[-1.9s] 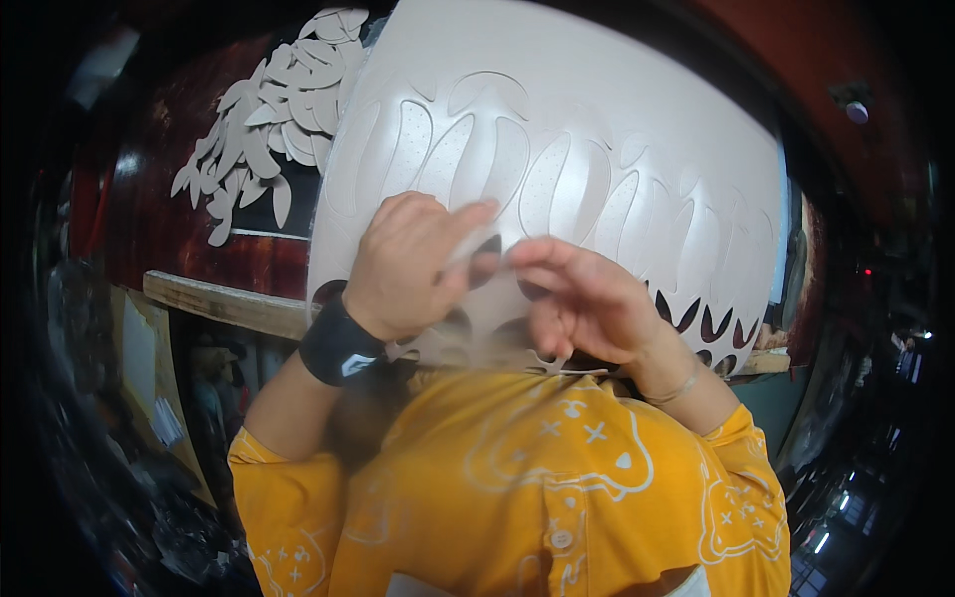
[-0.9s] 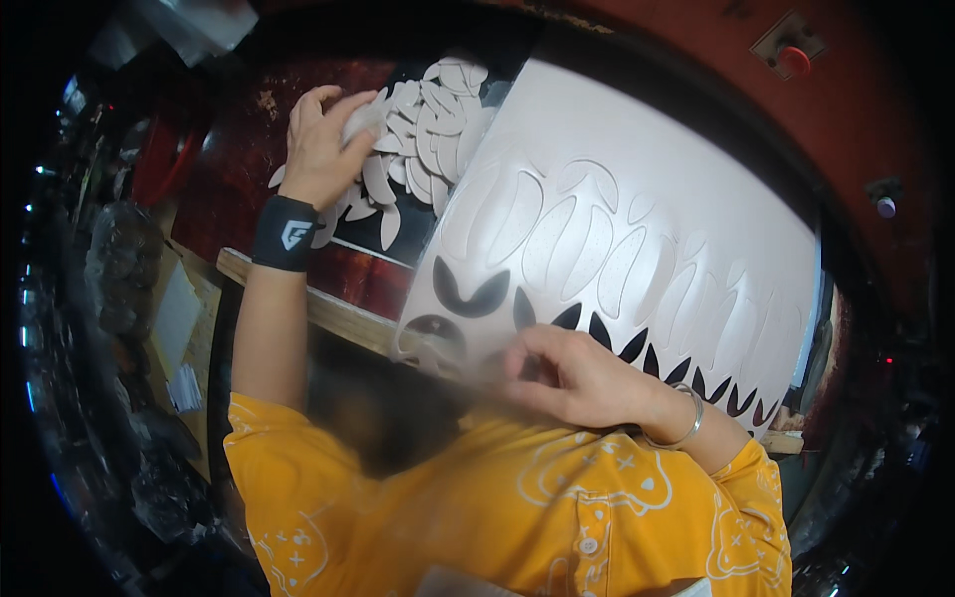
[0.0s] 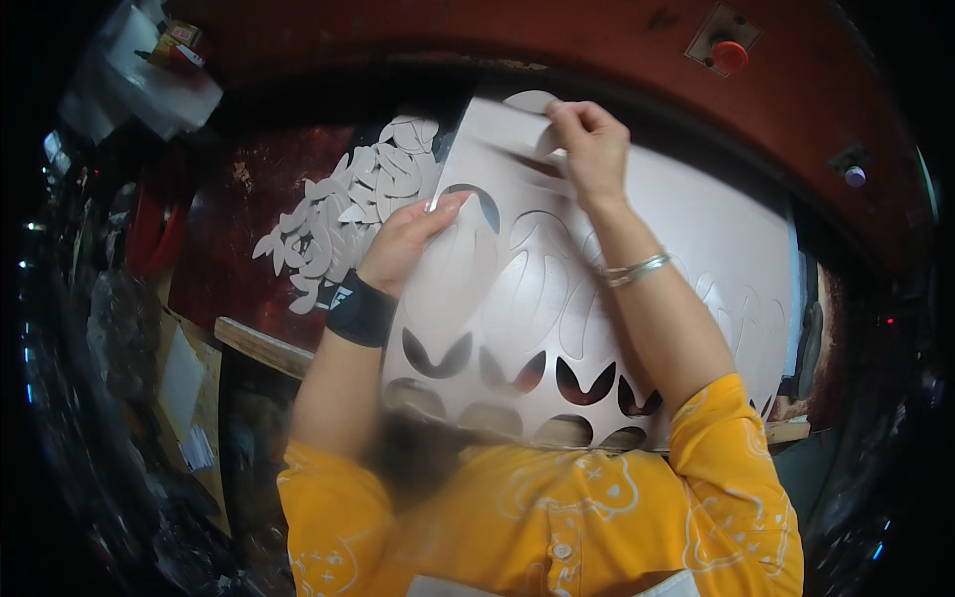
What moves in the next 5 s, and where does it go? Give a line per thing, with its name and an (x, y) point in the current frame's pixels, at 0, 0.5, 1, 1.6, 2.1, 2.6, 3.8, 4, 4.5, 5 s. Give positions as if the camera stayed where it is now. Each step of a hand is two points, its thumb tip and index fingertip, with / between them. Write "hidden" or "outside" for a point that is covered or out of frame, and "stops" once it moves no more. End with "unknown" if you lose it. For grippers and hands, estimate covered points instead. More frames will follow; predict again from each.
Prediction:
large pale die-cut sheet: (597, 276) (610, 262) (611, 252) (624, 244) (623, 262) (621, 267) (617, 268) (631, 277) (645, 285) (614, 284)
bunch of long pale curved cutouts: (540, 119) (493, 177) (442, 243) (498, 259) (541, 272) (538, 277) (515, 408) (513, 440) (544, 366) (632, 333)
left hand: (451, 207)/(469, 197) (441, 226)/(463, 217) (413, 226)/(444, 226) (445, 240)/(496, 227) (464, 230)/(502, 221) (470, 241)/(503, 229) (491, 258)/(540, 280) (509, 263)/(559, 284) (498, 303)/(544, 318) (541, 321)/(579, 318)
right hand: (535, 119)/(527, 132) (459, 399)/(438, 379) (453, 270)/(452, 220) (533, 331)/(520, 301) (543, 247)/(532, 211) (543, 250)/(557, 224) (528, 472)/(531, 455) (506, 532)/(519, 513) (546, 356)/(568, 340) (669, 274)/(664, 222)

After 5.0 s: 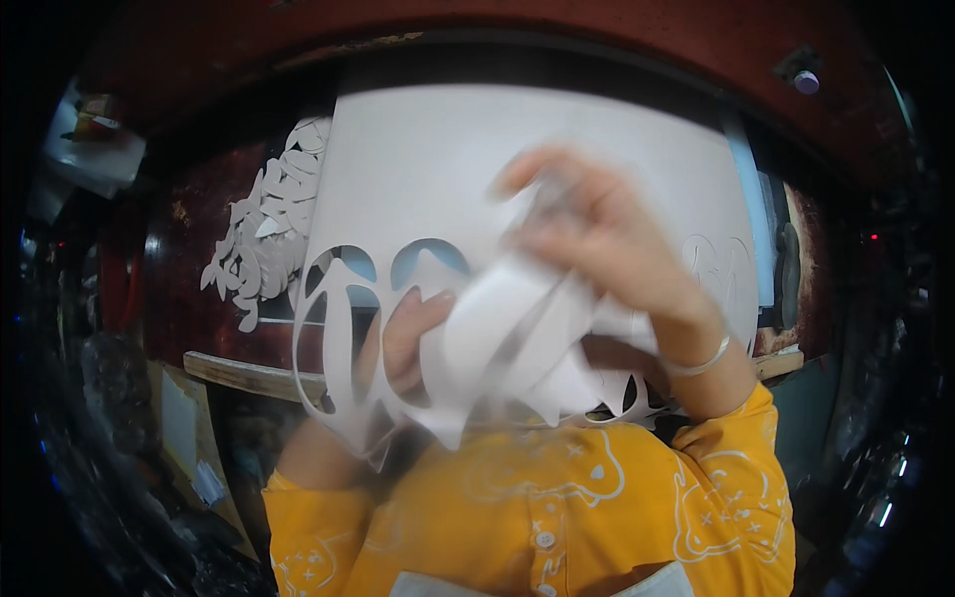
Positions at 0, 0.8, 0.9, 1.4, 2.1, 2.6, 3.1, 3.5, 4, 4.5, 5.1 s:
large pale die-cut sheet: (515, 239) (526, 239) (527, 239) (535, 238) (537, 233) (554, 225) (557, 226) (572, 223) (561, 229) (590, 223) (610, 223)
bunch of long pale curved cutouts: (522, 291) (540, 268) (526, 282) (545, 322) (573, 319) (609, 317) (604, 287) (639, 331) (733, 338) (776, 299) (668, 271)
left hand: (441, 293)/(490, 282) (414, 262)/(440, 292) (414, 260)/(439, 290) (401, 276)/(475, 276) (492, 305)/(504, 287) (514, 272)/(538, 249) (537, 265)/(554, 258) (553, 281)/(579, 251) (558, 307)/(584, 283) (607, 284)/(626, 263) (606, 291)/(632, 246)
right hand: (551, 215)/(542, 158) (530, 233)/(535, 218) (520, 234)/(528, 220) (521, 314)/(529, 263) (567, 297)/(575, 270) (591, 298)/(611, 279) (601, 254)/(603, 227) (622, 307)/(636, 282) (715, 306)/(722, 285) (781, 266)/(778, 248) (653, 259)/(672, 241)

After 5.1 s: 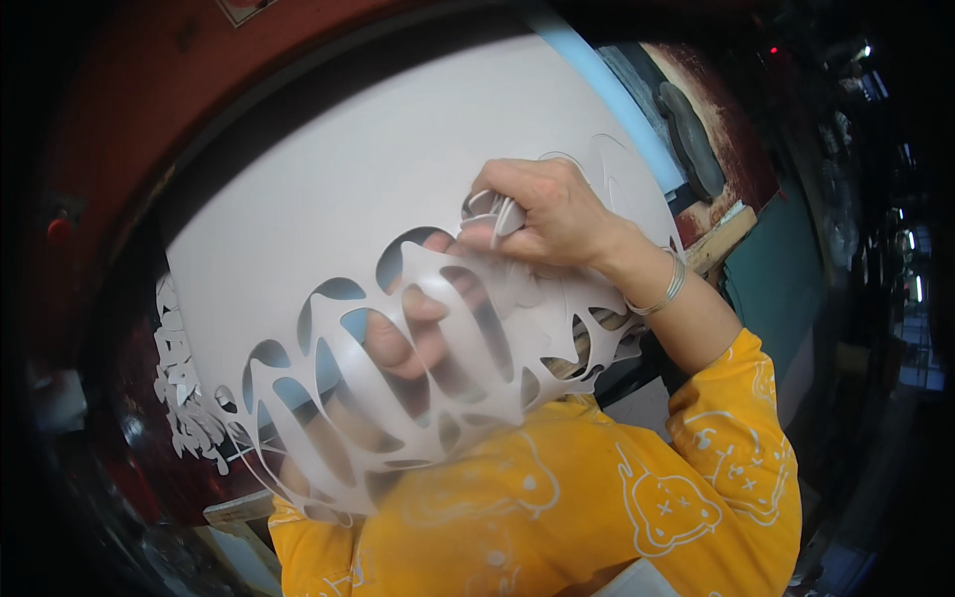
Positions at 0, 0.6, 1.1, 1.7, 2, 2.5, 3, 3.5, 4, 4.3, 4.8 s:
large pale die-cut sheet: (410, 231) (423, 224) (427, 219) (436, 215) (427, 225) (483, 214) (495, 207) (516, 201) (507, 203) (496, 208) (521, 184)
bunch of long pale curved cutouts: (507, 239) (545, 294) (688, 236) (601, 269) (701, 208) (647, 241) (608, 262) (684, 226) (712, 176) (574, 199) (718, 200)
left hand: (430, 315)/(460, 229) (439, 315)/(455, 229) (441, 309)/(452, 224) (435, 295)/(490, 256) (258, 462)/(269, 459) (555, 265)/(564, 260) (559, 248)/(586, 236) (570, 233)/(586, 232) (566, 219)/(591, 206) (546, 224)/(571, 203) (634, 245)/(622, 237)
right hand: (482, 236)/(496, 202) (517, 286)/(531, 247) (710, 204)/(675, 192) (602, 239)/(610, 228) (740, 149)/(715, 151) (634, 206)/(613, 201) (593, 243)/(592, 214) (669, 204)/(647, 173) (693, 148)/(693, 142) (571, 194)/(569, 165) (711, 169)/(699, 149)

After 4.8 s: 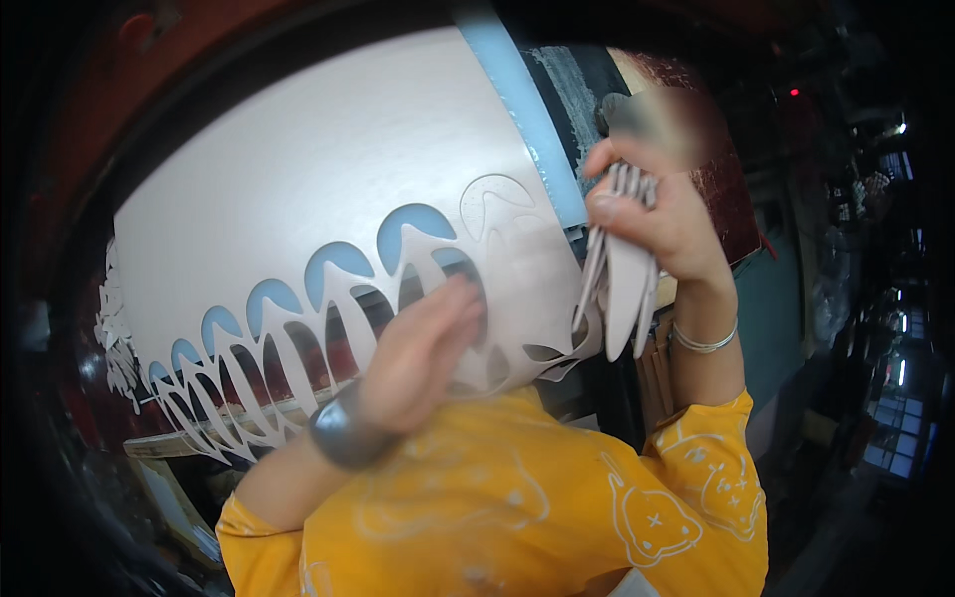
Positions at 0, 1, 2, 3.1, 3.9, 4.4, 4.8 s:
large pale die-cut sheet: (336, 209) (360, 206) (314, 220) (136, 338) (334, 204) (266, 231) (236, 253)
bunch of long pale curved cutouts: (619, 254) (567, 262) (563, 189) (112, 304) stops
dark grey cutting die: (624, 127) (624, 127) (624, 127) (624, 127) (624, 127) (624, 127) (603, 134)
left hand: (458, 296)/(475, 279) (465, 220)/(492, 241) (455, 197)/(524, 195) (179, 412)/(158, 393) (149, 378)/(136, 368) (162, 344)/(149, 322) (168, 370)/(156, 353)
right hand: (591, 211)/(592, 179) (542, 250)/(559, 234) (533, 143)/(530, 130) (102, 293)/(89, 238) (600, 227)/(605, 210) (596, 178)/(592, 182) (618, 176)/(637, 137)

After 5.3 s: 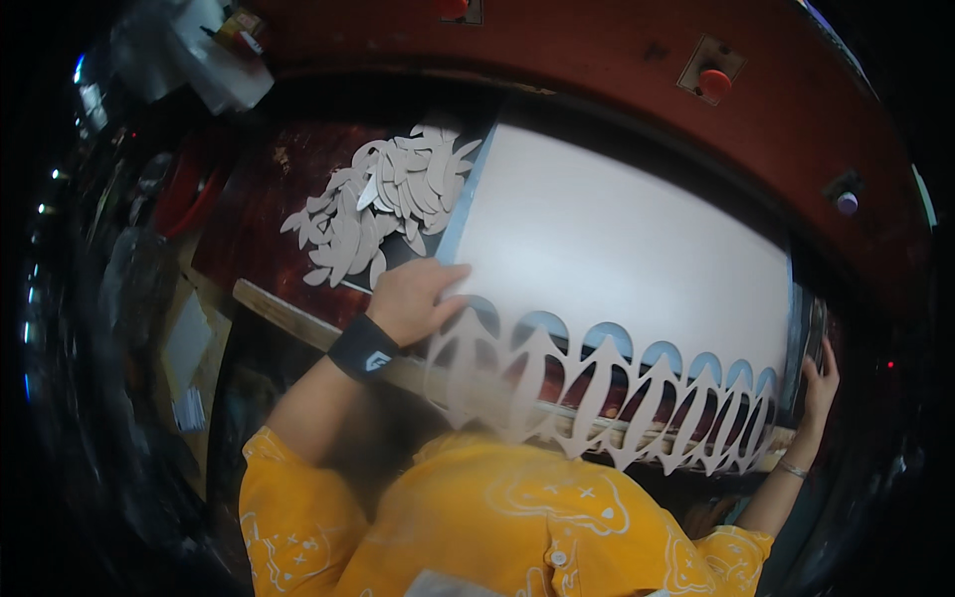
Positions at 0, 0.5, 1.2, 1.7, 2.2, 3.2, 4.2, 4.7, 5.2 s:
large pale die-cut sheet: (619, 284) (600, 267) (586, 255) (586, 255) (586, 303) (588, 260) (590, 335) (596, 368) (602, 367)
dark grey cutting die: (813, 336) (541, 190) (498, 209) (504, 213) (503, 235) (504, 223) (501, 246) hidden hidden
dark red sliding press table with wooden edge: (321, 306) (321, 306) (321, 306) (321, 306) (340, 309) (337, 306) (336, 304) (334, 296) (327, 307)
left hand: (460, 302)/(462, 274) (468, 303)/(472, 274) (460, 301)/(461, 279) (462, 301)/(463, 278) (456, 359)/(454, 321) (468, 366)/(456, 296) (459, 356)/(444, 348) (460, 339)/(442, 336) (460, 326)/(440, 328)
right hand: (810, 355)/(825, 331) (538, 242)/(556, 191) (482, 236)/(503, 181) (487, 238)/(507, 182) (690, 261)/(701, 240) (484, 234)/(504, 178) (883, 333)/(896, 355) (827, 397)/(843, 389) (600, 439)/(626, 411)

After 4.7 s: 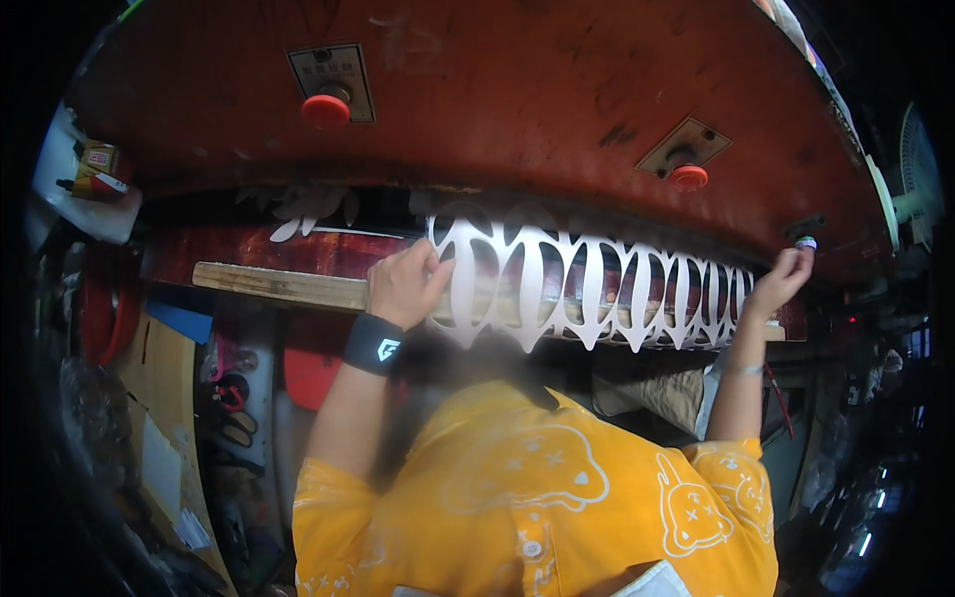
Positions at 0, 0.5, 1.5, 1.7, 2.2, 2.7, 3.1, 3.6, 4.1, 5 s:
large pale die-cut sheet: (589, 254) (591, 261) (578, 156) (579, 151) (579, 170) (601, 220) (601, 251) (601, 249) (606, 186) (577, 175)
dark grey cutting die: hidden hidden (520, 151) (538, 160) (535, 179) (535, 179) (530, 176) (523, 173) (516, 170) (586, 178)
dark red sliding press table with wooden edge: (306, 254) (305, 255) (313, 255) (317, 254) (317, 252) (315, 253) (312, 254) (317, 252) (323, 253) (326, 241)
left hand: (448, 265)/(428, 268) (445, 253)/(425, 260) (450, 286)/(432, 288) (451, 286)/(433, 286) (449, 286)/(431, 286) (445, 266)/(428, 272) (437, 254)/(419, 261) (439, 250)/(419, 257) (443, 278)/(426, 280) (441, 284)/(425, 287)
right hand: (791, 247)/(802, 242) (606, 338)/(622, 303) (493, 148)/(503, 108) (509, 161)/(521, 119) (616, 141)/(631, 114) (816, 167)/(835, 190) (649, 316)/(652, 290) (616, 349)/(625, 303) (497, 163)/(522, 121) (568, 168)/(577, 132)

